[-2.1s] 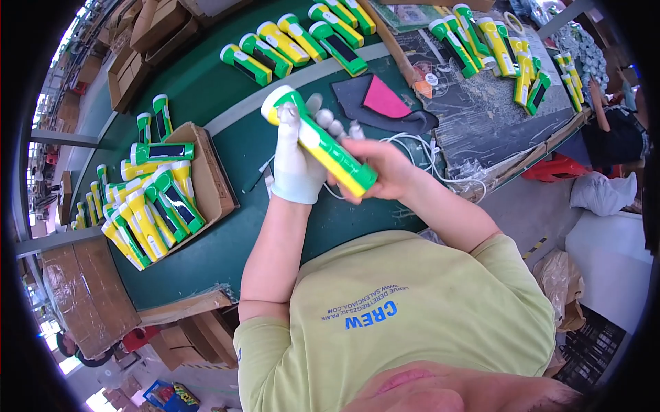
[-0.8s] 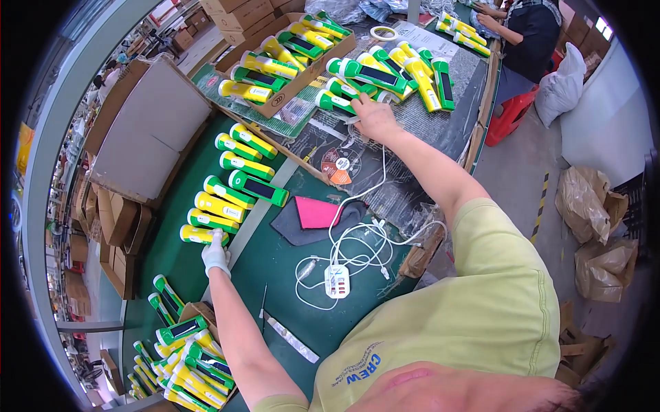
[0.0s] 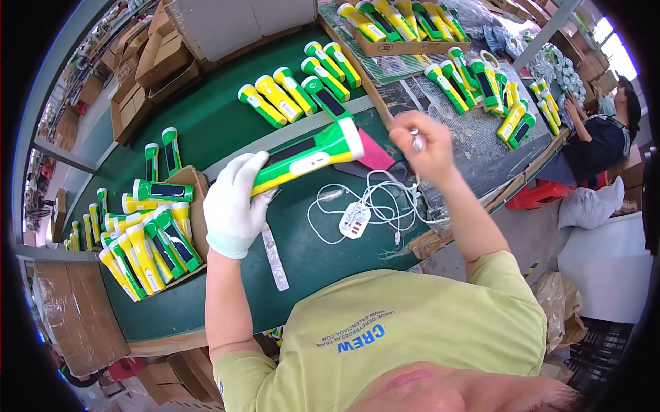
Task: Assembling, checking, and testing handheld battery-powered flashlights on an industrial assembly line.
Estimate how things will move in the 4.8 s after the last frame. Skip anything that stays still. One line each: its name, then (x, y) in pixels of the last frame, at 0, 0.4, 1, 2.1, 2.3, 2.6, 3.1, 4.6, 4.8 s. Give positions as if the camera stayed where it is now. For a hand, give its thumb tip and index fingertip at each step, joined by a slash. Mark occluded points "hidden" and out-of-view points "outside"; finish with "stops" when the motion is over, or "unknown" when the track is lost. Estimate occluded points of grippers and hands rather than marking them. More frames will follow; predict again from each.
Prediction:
green and yellow flashlight: (304, 156) (358, 159) (282, 188) (306, 177) (305, 188) (312, 203) (317, 205) (480, 85) (414, 84)
white charging cable: (410, 198) (410, 205) (398, 210) (389, 202) (381, 219) (390, 224) (415, 200) (393, 187) (403, 169)
left hand: (272, 188)/(264, 154) (217, 181)/(208, 167) (268, 163)/(286, 161) (287, 160)/(312, 160) (271, 163)/(317, 154) (281, 170)/(324, 179) (309, 187)/(310, 174) (323, 191)/(306, 151) (293, 152)/(282, 140)
right hand: (393, 132)/(398, 121) (398, 120)/(383, 119) (372, 182)/(363, 177) (331, 232)/(322, 233) (344, 182)/(335, 184) (336, 180)/(329, 178) (338, 199)/(337, 196) (415, 135)/(416, 125) (419, 113)/(438, 107)

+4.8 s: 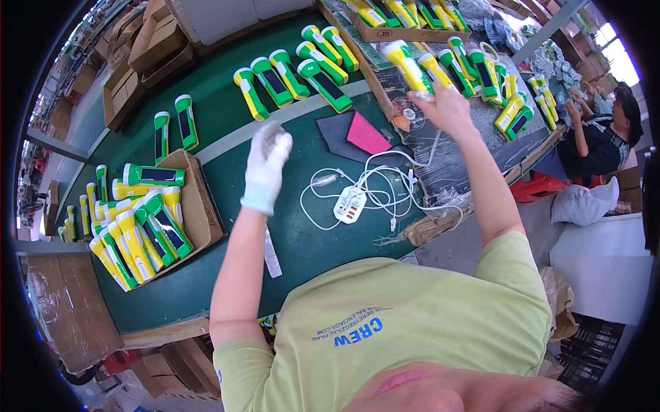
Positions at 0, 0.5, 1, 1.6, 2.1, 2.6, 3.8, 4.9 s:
green and yellow flashlight: (409, 70) (433, 78) stops
green and yellow flashlight: (251, 94) (256, 93) (294, 166) (285, 177) (300, 169) (299, 158) (276, 188) (456, 77)
white charging cable: (397, 154) (397, 174) (398, 176) (401, 212) (396, 177) (383, 187) (390, 190) (372, 151)
left hand: (285, 136)/(274, 125) (270, 114)/(263, 95) (336, 169)/(320, 142) (267, 154)/(295, 160) (299, 155)/(304, 151) (273, 142)/(303, 139) (264, 188)/(284, 162) (230, 121)/(217, 111)
right hand: (415, 99)/(434, 93) (394, 142)/(398, 137) (331, 180)/(333, 150) (370, 204)/(354, 195) (323, 194)/(318, 192) (323, 238)/(312, 235) (367, 149)/(374, 137) (412, 126)/(415, 121)

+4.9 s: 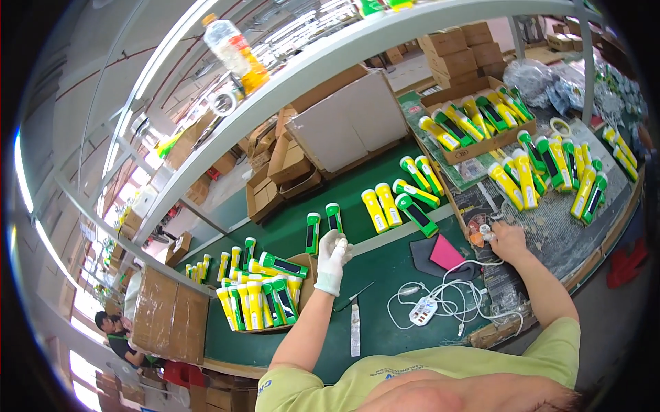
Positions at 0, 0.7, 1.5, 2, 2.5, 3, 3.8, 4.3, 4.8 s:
green and yellow flashlight: (334, 217) (340, 215) (381, 257) (382, 273) (370, 287) (371, 281) (374, 289) (376, 305) (369, 295)
white charging cable: (460, 266) (477, 262) (445, 281) (431, 302) (440, 306) (441, 289) (404, 297) (444, 291) (444, 286)
left hand: (342, 240)/(335, 231) (356, 227)/(337, 220) (368, 273)/(368, 250) (364, 284)/(357, 263) (362, 269)/(380, 270) (379, 276)/(380, 267) (382, 277)/(386, 276) (361, 284)/(395, 283) (376, 299)/(382, 287)
right hand: (494, 238)/(497, 233) (503, 233)/(506, 230) (444, 244)/(447, 231) (406, 270)/(410, 251) (421, 272)/(417, 266) (388, 304)/(384, 303) (412, 280)/(407, 281) (392, 299)/(390, 297) (394, 296)/(390, 294)

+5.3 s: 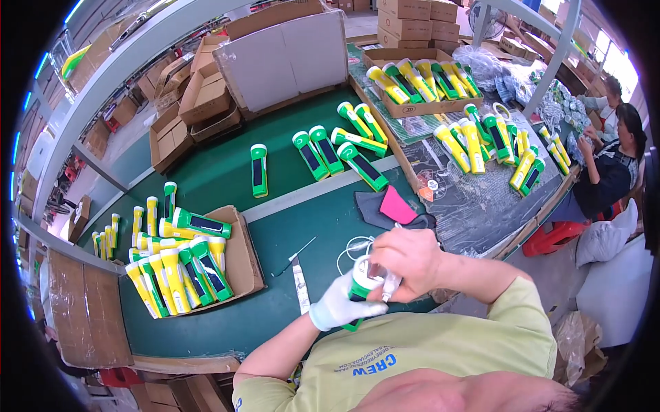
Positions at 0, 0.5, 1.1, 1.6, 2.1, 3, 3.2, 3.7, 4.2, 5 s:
green and yellow flashlight: (363, 288) (341, 251) (449, 126) (477, 135) (472, 149) stops
green and yellow flashlight: (363, 166) (363, 166) (363, 166) (362, 155) (350, 215) (322, 233) (330, 228) (329, 216) (343, 247) (351, 257)
white charging cable: (356, 248) (402, 243) (428, 214) (436, 217) (411, 246) (419, 232) (415, 233) (402, 241) (420, 234) (420, 227)
left hand: (382, 308)/(381, 278) (319, 212)/(368, 223) (347, 214)/(348, 205) (366, 168)/(369, 155) (303, 204)/(312, 208) (308, 214)/(325, 218) (319, 212)/(331, 213) (324, 198)/(335, 198) (318, 220)/(353, 222) (333, 227)/(353, 229)
right hand: (371, 288)/(384, 261) (343, 202)/(330, 203) (456, 146)/(469, 144) (489, 154)/(492, 151) (370, 233)/(374, 186) (362, 237)/(358, 226) (354, 247)/(345, 239) (359, 293)/(352, 292) (364, 229)/(357, 228) (365, 239)/(363, 235)

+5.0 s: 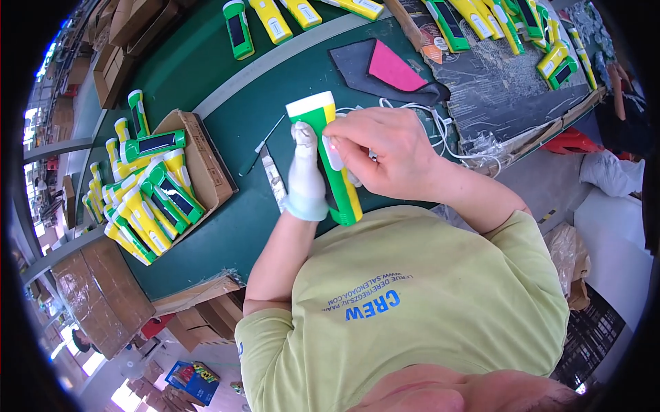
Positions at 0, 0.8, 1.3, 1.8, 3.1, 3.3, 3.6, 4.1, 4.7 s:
green and yellow flashlight: (328, 159) (303, 128) (311, 117) outside outside stops
green and yellow flashlight: (178, 195) (178, 195) (178, 195) (178, 195) (300, 132) (310, 126) (294, 111) (317, 121) (308, 134)
white charging cable: (433, 118) (409, 127) (416, 126) (421, 100) (408, 161) (428, 120) (404, 119) (395, 156) (434, 127)
left hand: (294, 122)/(329, 114) (277, 108)/(297, 95) (279, 79)/(296, 77) (200, 135)/(172, 128) (278, 100)/(309, 100) (294, 97)/(310, 95) (289, 89)/(298, 81) (282, 100)/(325, 88) (309, 123)/(301, 100)
right hand: (345, 135)/(340, 131) (336, 180)/(345, 142) (333, 144)/(338, 151) (467, 25)/(480, 18) (369, 115)/(359, 101) (341, 145)/(330, 136) (345, 177)/(339, 174) (345, 118)/(336, 121) (340, 117)/(338, 110)

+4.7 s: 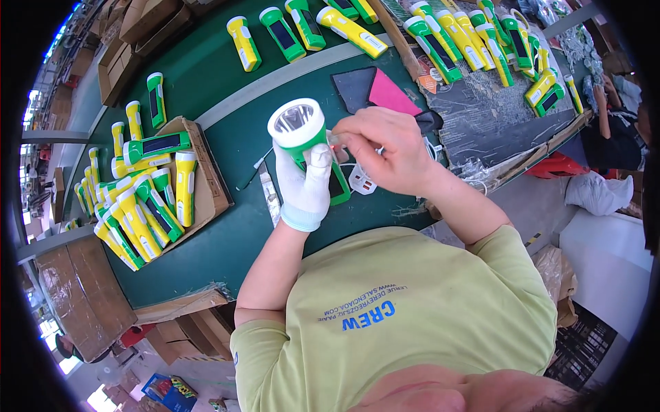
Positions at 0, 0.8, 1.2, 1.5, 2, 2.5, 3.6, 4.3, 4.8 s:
green and yellow flashlight: (315, 152) (465, 19) (468, 54) stops
green and yellow flashlight: (186, 188) (186, 188) (179, 179) (296, 157) (360, 154) (292, 149) (309, 165) (306, 181) (343, 176)
white charging cable: (431, 152) (433, 116) (412, 123) (393, 171) (413, 162) (432, 154) (393, 183) (392, 176) (424, 152)
left hand: (318, 141)/(308, 120) (203, 152)/(179, 134) (181, 178)/(176, 174) (296, 171)/(275, 136) (353, 176)/(338, 129) (275, 122)/(296, 122) (278, 129)/(329, 122) (251, 141)/(316, 129) (367, 175)/(351, 144)
right hand: (345, 138)/(343, 132) (473, 52)/(486, 48) (444, 63)/(453, 47) (376, 136)/(370, 98) (365, 165)/(364, 114) (352, 164)/(344, 157) (339, 136)/(332, 135) (364, 120)/(359, 118) (333, 152)/(327, 123)

